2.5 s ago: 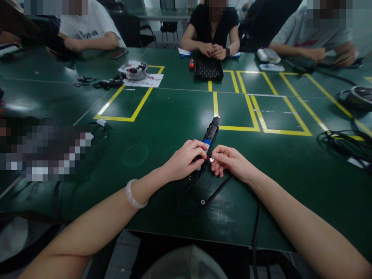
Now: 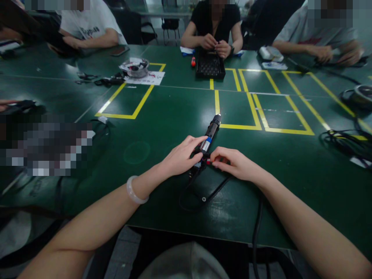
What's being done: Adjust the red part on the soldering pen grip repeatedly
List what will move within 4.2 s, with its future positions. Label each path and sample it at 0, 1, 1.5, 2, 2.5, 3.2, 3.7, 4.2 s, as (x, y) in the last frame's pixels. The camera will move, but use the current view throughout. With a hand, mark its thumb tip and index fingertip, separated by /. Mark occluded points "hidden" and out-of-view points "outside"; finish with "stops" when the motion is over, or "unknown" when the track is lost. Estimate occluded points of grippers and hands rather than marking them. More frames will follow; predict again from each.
black and blue corded soldering pen with red part: (208, 142) (207, 141) (207, 141) (207, 141) (203, 139) (132, 105) (148, 113) (166, 122)
left hand: (201, 154)/(209, 139) (202, 154)/(208, 140) (209, 171)/(211, 145) (212, 168)/(212, 143) (203, 162)/(207, 144) (144, 117)/(136, 107) unknown
right hand: (214, 165)/(213, 165) (212, 166)/(210, 166) (211, 166)/(209, 166) (213, 163)/(208, 165) (218, 153)/(214, 150) (220, 150)/(216, 149) (218, 152)/(214, 151) (217, 152)/(212, 151)

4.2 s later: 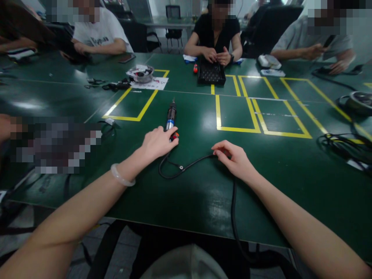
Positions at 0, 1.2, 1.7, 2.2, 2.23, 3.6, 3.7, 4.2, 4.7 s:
black and blue corded soldering pen with red part: (170, 124) (204, 141) (204, 142) (204, 141) (204, 141) (203, 140) (199, 138) (148, 112) (130, 103)
left hand: (179, 138)/(176, 128) (209, 165)/(210, 146) (209, 165)/(210, 145) (209, 165)/(209, 146) (209, 165)/(210, 145) (205, 162)/(206, 144) (200, 159)/(202, 141) (159, 125)/(151, 114) (143, 113)/(131, 105)
right hand: (217, 152)/(212, 151) (212, 155)/(212, 157) (212, 164)/(211, 160) (212, 165)/(210, 160) (212, 165)/(210, 161) (217, 160)/(210, 151) (219, 156)/(213, 148) (219, 152)/(214, 148) (217, 154)/(213, 152)

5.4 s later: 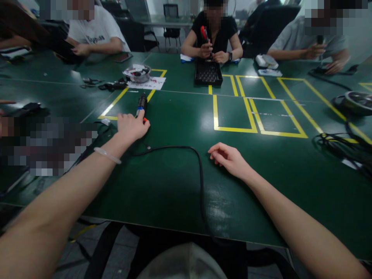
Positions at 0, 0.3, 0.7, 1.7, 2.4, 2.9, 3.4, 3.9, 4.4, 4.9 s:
black and blue corded soldering pen with red part: (140, 112) (169, 125) (206, 144) (206, 144) (206, 144) (206, 145) (206, 144) (205, 144) (202, 145) (163, 120)
left hand: (151, 122)/(142, 114) (176, 141)/(172, 126) (209, 163)/(208, 146) (208, 171)/(209, 148) (207, 171)/(209, 149) (207, 171)/(209, 148) (206, 171)/(209, 149) (211, 172)/(211, 149) (202, 166)/(206, 147) (169, 135)/(165, 121)
right hand: (213, 155)/(209, 154) (213, 155)/(208, 155) (208, 160)/(205, 159) (209, 159)/(213, 163) (211, 166)/(211, 162) (212, 170)/(211, 167) (210, 170)/(216, 171) (211, 170)/(214, 172) (211, 169)/(206, 169) (212, 160)/(208, 162)

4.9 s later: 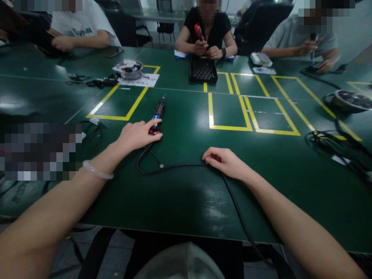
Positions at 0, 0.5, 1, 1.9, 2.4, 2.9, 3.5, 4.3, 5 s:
black and blue corded soldering pen with red part: (156, 119) (122, 104) (123, 104) (199, 137) (210, 140) (205, 140) (202, 140) stops
left hand: (162, 135)/(158, 120) (132, 115)/(124, 106) (134, 115)/(127, 106) (204, 156)/(205, 140) (214, 170)/(216, 145) (209, 168)/(209, 146) (206, 166)/(206, 145) stops
right hand: (207, 160)/(203, 162) (208, 156)/(205, 158) (208, 152)/(206, 154) (211, 158)/(207, 153) (213, 162)/(212, 162) (212, 157)/(215, 162) (209, 164)/(209, 162) (209, 164)/(208, 161) (211, 168)/(206, 158)

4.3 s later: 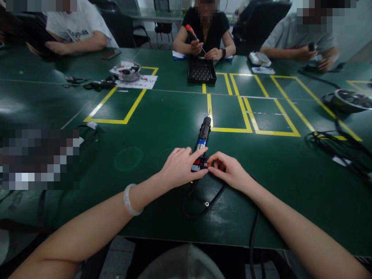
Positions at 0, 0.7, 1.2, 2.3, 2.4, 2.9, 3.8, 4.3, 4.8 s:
black and blue corded soldering pen with red part: (202, 143) (201, 143) (200, 143) (115, 104) (116, 105) (116, 106) (194, 140) (202, 143) (203, 143)
left hand: (206, 170)/(206, 149) (207, 170)/(206, 149) (203, 167)/(205, 147) (129, 116)/(119, 107) (130, 116)/(119, 107) (131, 116)/(122, 108) (199, 160)/(199, 151) (207, 166)/(207, 146) (209, 171)/(208, 149)
right hand: (209, 168)/(208, 165) (211, 172)/(206, 162) (214, 171)/(205, 162) (220, 159)/(215, 159) (220, 159)/(215, 159) (219, 159)/(214, 160) (208, 162)/(203, 158) (210, 165)/(198, 161) (208, 162)/(210, 163)

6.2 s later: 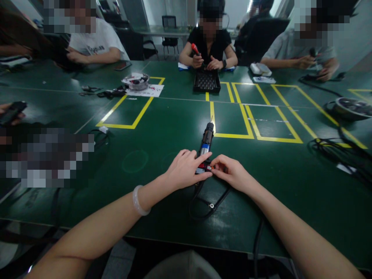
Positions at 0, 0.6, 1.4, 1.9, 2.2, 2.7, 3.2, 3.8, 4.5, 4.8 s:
black and blue corded soldering pen with red part: (205, 147) (204, 148) (166, 127) (125, 112) (123, 112) (127, 115) (167, 130) (205, 148) stops
left hand: (210, 174)/(211, 154) (213, 171)/(210, 152) (173, 141)/(169, 128) (136, 122)/(126, 115) (136, 124)/(124, 115) (137, 124)/(129, 117) (172, 144)/(170, 131) (207, 170)/(210, 152) (209, 173)/(212, 155) (210, 174)/(211, 154)
right hand: (212, 171)/(212, 170) (216, 173)/(207, 164) (220, 162)/(214, 157) (218, 164)/(212, 163) (217, 165)/(212, 164) (215, 165)/(210, 165) (215, 165)/(209, 163) (210, 171)/(202, 165) (212, 163)/(214, 165) (211, 171)/(211, 168)

